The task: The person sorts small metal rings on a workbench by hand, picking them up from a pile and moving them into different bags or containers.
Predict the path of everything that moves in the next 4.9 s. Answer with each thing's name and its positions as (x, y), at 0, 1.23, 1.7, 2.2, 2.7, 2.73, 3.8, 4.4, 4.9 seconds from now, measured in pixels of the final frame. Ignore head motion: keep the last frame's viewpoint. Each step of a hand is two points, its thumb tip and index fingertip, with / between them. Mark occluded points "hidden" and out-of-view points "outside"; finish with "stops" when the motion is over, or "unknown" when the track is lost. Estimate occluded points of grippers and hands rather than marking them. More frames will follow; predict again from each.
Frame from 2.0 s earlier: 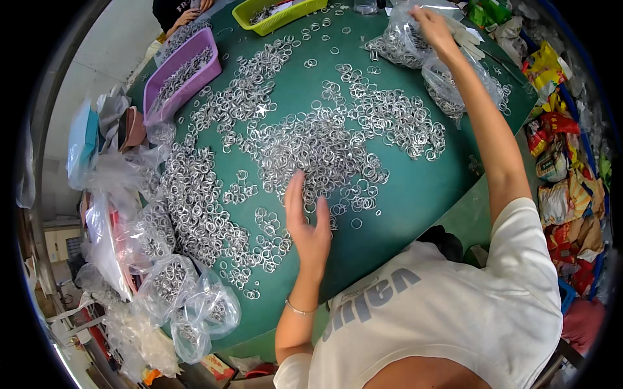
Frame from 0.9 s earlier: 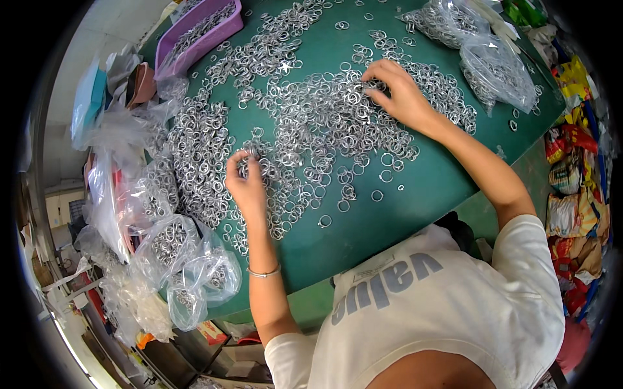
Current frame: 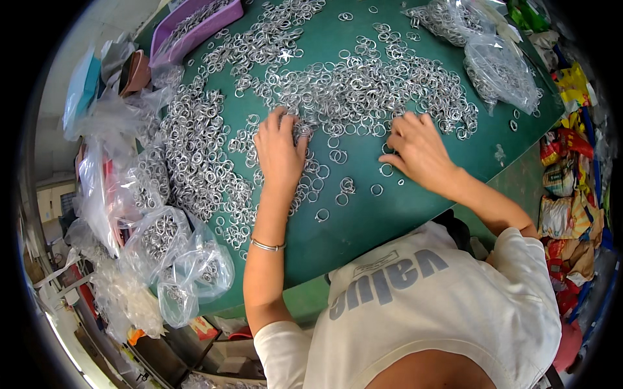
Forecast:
left hand: (304, 134)/(294, 119) (276, 193)/(277, 181) (133, 204)/(126, 199) (307, 144)/(294, 114) (227, 140)/(218, 131) (227, 141)/(218, 131) (282, 180)/(266, 157) (212, 176)/(199, 169) (230, 184)/(216, 167)
right hand: (389, 155)/(393, 149) (330, 135)/(324, 130) (342, 128)/(340, 121) (360, 132)/(340, 123) (411, 117)/(397, 111) (405, 119)/(391, 112) (334, 115)/(333, 101) (350, 179)/(336, 161) (391, 101)/(394, 85)

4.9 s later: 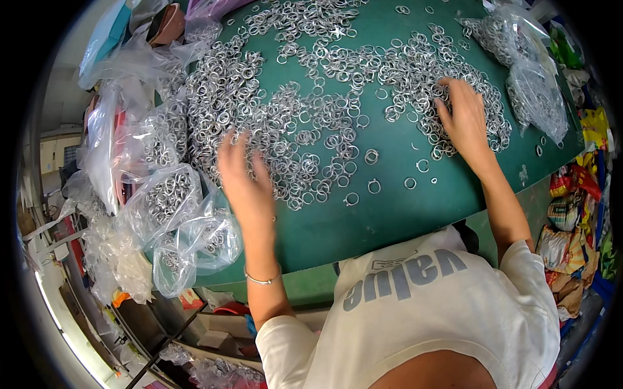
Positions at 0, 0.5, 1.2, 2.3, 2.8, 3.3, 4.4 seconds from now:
silver metal ring: hidden hidden (415, 158) (163, 247) hidden hidden hidden
left hand: (256, 152)/(245, 131) (299, 140)/(298, 134) (351, 177)/(353, 157) (175, 247)/(156, 249) (168, 243)/(148, 244) (159, 215)/(142, 213) (175, 224)/(177, 202)
right hand: (435, 100)/(441, 85) (401, 119)/(406, 119) (423, 168)/(396, 140) (384, 187)/(370, 185) (378, 192)/(366, 187) (275, 182)/(261, 181) (179, 193)/(174, 186)

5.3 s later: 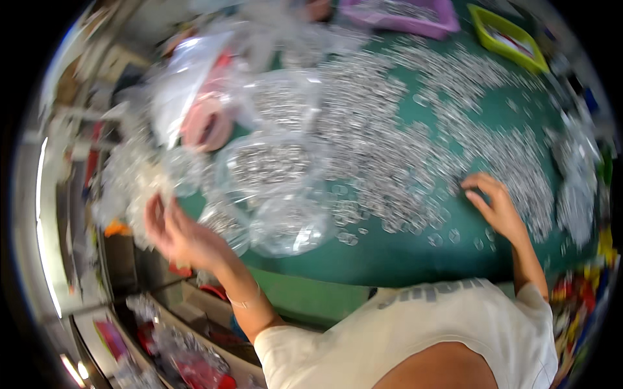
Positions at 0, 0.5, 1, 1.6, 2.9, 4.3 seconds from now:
silver metal ring: (455, 236) (455, 236) (455, 236) hidden (439, 229) hidden
left hand: (164, 209)/(151, 197) (440, 247)/(448, 227) (428, 245)/(434, 228) (434, 242)/(436, 233) (450, 207)/(457, 211) (421, 241)/(424, 220)
right hand: (469, 194)/(468, 187) (497, 242)/(500, 233) (500, 232)/(504, 227) (473, 231)/(464, 223) (458, 238)/(458, 226) (448, 226)/(442, 220)

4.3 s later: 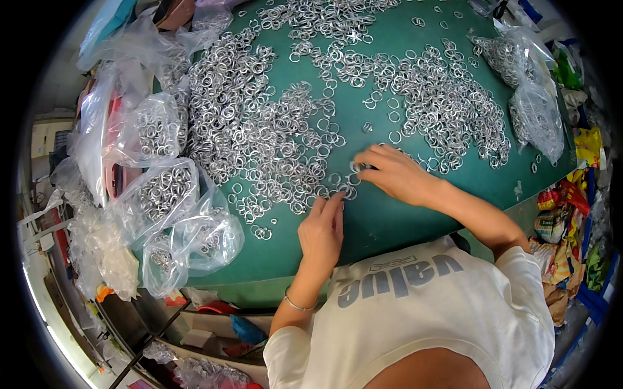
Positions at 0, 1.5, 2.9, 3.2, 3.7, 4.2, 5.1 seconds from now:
handful of silver rings: hidden hidden (329, 222) (308, 223) (282, 225) (263, 233) hidden
left hand: (345, 208)/(337, 187) (348, 211)/(344, 197) (321, 202)/(334, 197) (327, 204)/(334, 201) (289, 214)/(278, 210) (266, 214)/(261, 208) (298, 184)/(278, 167)
right hand: (373, 182)/(363, 178) (384, 161)/(372, 162) (341, 135)/(342, 126) (374, 136)/(376, 127) (359, 156)/(358, 147) (338, 193)/(329, 176) (310, 168)/(301, 151)

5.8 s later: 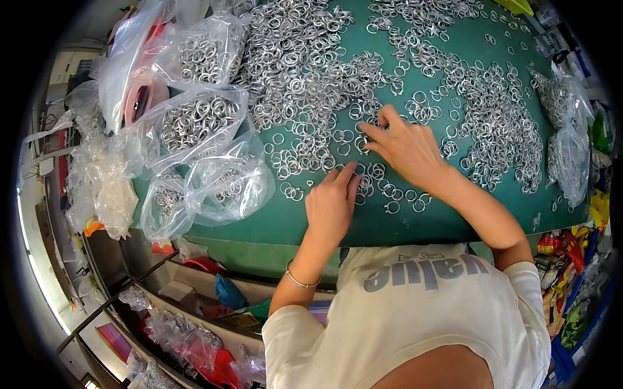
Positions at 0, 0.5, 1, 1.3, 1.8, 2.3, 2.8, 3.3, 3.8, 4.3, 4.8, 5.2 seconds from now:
handful of silver rings: hidden hidden (303, 182) (318, 192) (298, 179) (281, 168) (312, 182) (347, 199) (350, 204) (302, 214) (311, 209) (320, 205)
small bunch of silver rings: hidden hidden (370, 141) (390, 146) (387, 150) (383, 154) (380, 154) (358, 174) hidden hidden hidden hidden
left hand: (355, 177)/(350, 161) (342, 144)/(336, 138) (300, 157)/(309, 164) (324, 175)/(333, 179) (305, 174)/(290, 161) (286, 160)/(282, 160) (292, 167)/(286, 159) (325, 164)/(364, 167) (343, 173)/(364, 174) (307, 191)/(315, 184) (316, 176)/(305, 166) (324, 177)/(317, 168)
right hand: (377, 142)/(379, 131) (365, 120)/(367, 116) (380, 150)/(378, 135) (382, 154)/(379, 146) (341, 175)/(344, 157) (383, 120)/(359, 132) (383, 144)/(368, 139) (363, 175)/(351, 165) (363, 180)/(355, 176) (306, 169)/(299, 160) (352, 119)/(357, 129) (348, 149)/(347, 140)

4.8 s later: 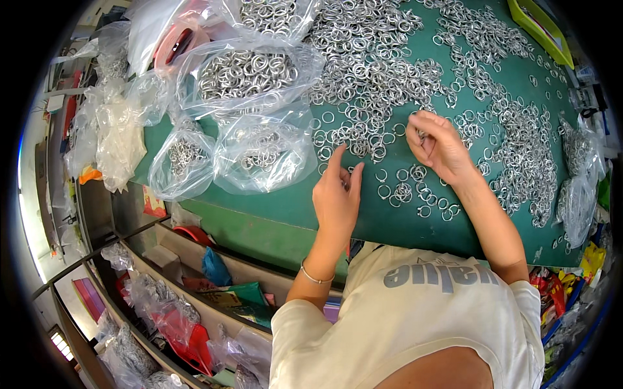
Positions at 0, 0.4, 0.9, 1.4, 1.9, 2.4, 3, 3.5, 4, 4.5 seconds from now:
handful of silver rings: (346, 196) (357, 194) (371, 190) hidden hidden hidden (385, 171) (363, 169) (343, 168) hidden
small bunch of silver rings: hidden hidden hidden hidden hidden hidden (449, 173) (456, 176) (465, 169) (475, 160)
left hand: (355, 165)/(346, 152) (362, 167)/(356, 157) (391, 175)/(386, 151) (397, 154)/(397, 142) (373, 158)/(371, 149) (359, 161)/(347, 153) (408, 163)/(408, 148) (386, 174)/(386, 166) (359, 155)/(365, 148) (390, 174)/(387, 156)
right hand: (412, 117)/(413, 128) (392, 145)/(393, 136) (392, 158)/(386, 172) (423, 165)/(418, 146) (436, 133)/(436, 129) (463, 138)/(456, 149) (445, 149)/(429, 154) (439, 169)/(439, 165) (435, 167)/(440, 147) (477, 138)/(468, 145)

